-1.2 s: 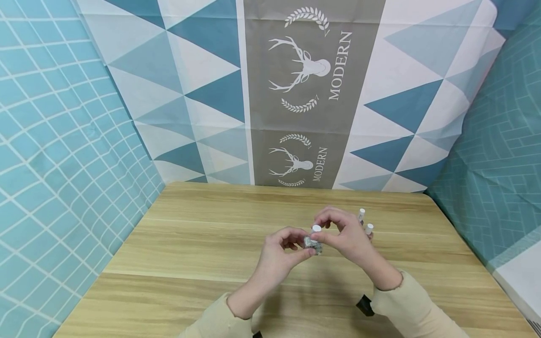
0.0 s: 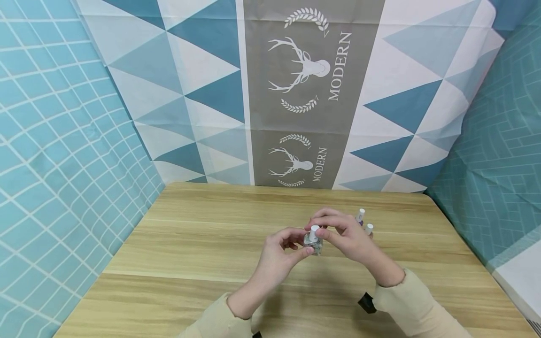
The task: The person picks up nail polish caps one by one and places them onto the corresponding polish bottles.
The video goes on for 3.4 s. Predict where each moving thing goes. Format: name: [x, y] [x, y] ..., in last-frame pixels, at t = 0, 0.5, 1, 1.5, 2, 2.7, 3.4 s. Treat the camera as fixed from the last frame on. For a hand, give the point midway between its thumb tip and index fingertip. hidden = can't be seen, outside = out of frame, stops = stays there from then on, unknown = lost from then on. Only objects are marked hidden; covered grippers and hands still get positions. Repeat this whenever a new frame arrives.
white nail polish cap: [314, 231] [314, 230] [313, 228] [325, 225] [351, 221] [372, 230] [380, 238]
clear glass nail polish bottle: [313, 244] [313, 242] [311, 241] [320, 237] [346, 232] [366, 239] [374, 246]
left hand: [309, 243] [309, 243] [307, 241] [306, 234] [290, 234] [266, 239] [250, 242]
right hand: [308, 233] [307, 232] [307, 230] [317, 227] [344, 222] [367, 229] [374, 236]

